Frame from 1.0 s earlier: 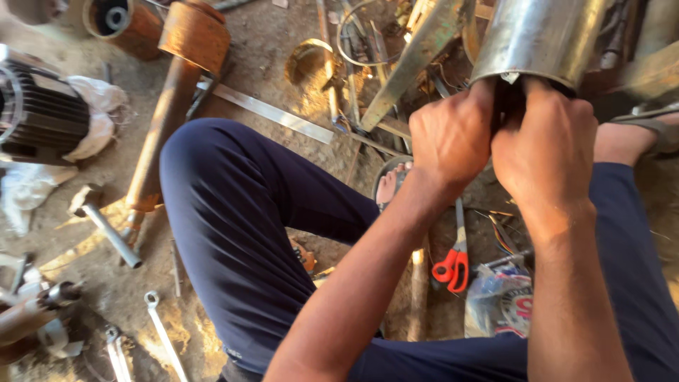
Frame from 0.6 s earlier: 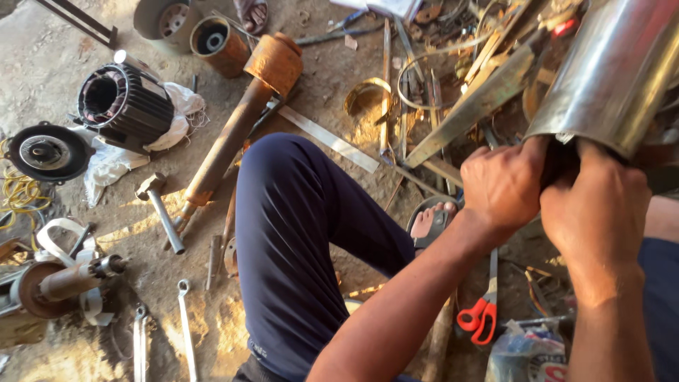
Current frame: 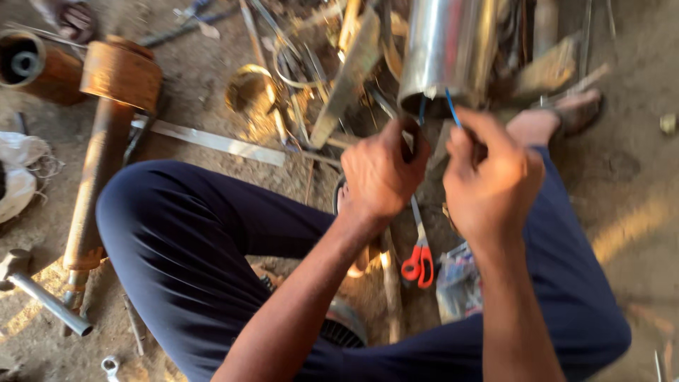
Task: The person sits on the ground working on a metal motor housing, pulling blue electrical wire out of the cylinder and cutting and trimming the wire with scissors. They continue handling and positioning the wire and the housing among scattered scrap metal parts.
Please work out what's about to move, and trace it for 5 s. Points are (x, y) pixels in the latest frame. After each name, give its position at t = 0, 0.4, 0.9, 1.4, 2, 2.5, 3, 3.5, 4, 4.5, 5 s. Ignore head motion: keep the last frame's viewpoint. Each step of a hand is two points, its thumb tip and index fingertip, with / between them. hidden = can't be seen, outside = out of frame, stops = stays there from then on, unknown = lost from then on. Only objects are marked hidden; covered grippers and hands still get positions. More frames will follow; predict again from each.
blue wire: (450, 106) (460, 169) (454, 138) (451, 120) (431, 127) (453, 138) (479, 131) (489, 130) (484, 128) (490, 134) (489, 131)
white wire: hidden hidden (406, 152) (406, 152) (406, 152) (406, 152) (397, 145) (390, 140) (383, 163) (443, 210) (406, 158)
left hand: (422, 136)/(410, 128) (411, 142)/(400, 137) (434, 212)/(427, 205) (416, 219)/(408, 209) (421, 198)/(413, 192) (380, 169)/(383, 178) (430, 134)/(411, 127) (389, 139)/(393, 141) (368, 183)/(368, 186) (415, 255)/(419, 248) (398, 218)/(404, 217)
right hand: (459, 132)/(461, 117) (478, 237)/(476, 220) (470, 171)/(463, 157) (454, 169)/(458, 140) (426, 154)/(423, 137) (442, 153)/(440, 155) (478, 141)/(480, 148) (489, 136)/(488, 146) (481, 134)/(481, 137) (482, 144)/(483, 144) (485, 138)/(481, 145)

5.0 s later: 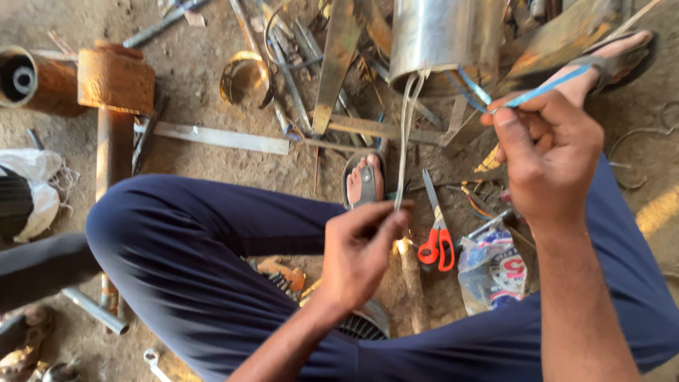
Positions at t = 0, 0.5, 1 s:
blue wire: (509, 101) (502, 101) (465, 141)
white wire: (404, 149) (423, 175) (423, 161)
left hand: (403, 215)/(412, 210) (415, 192)/(432, 212) (421, 157)/(441, 175)
right hand: (504, 110)/(500, 118) (500, 115)/(502, 129) (459, 144)/(461, 143)

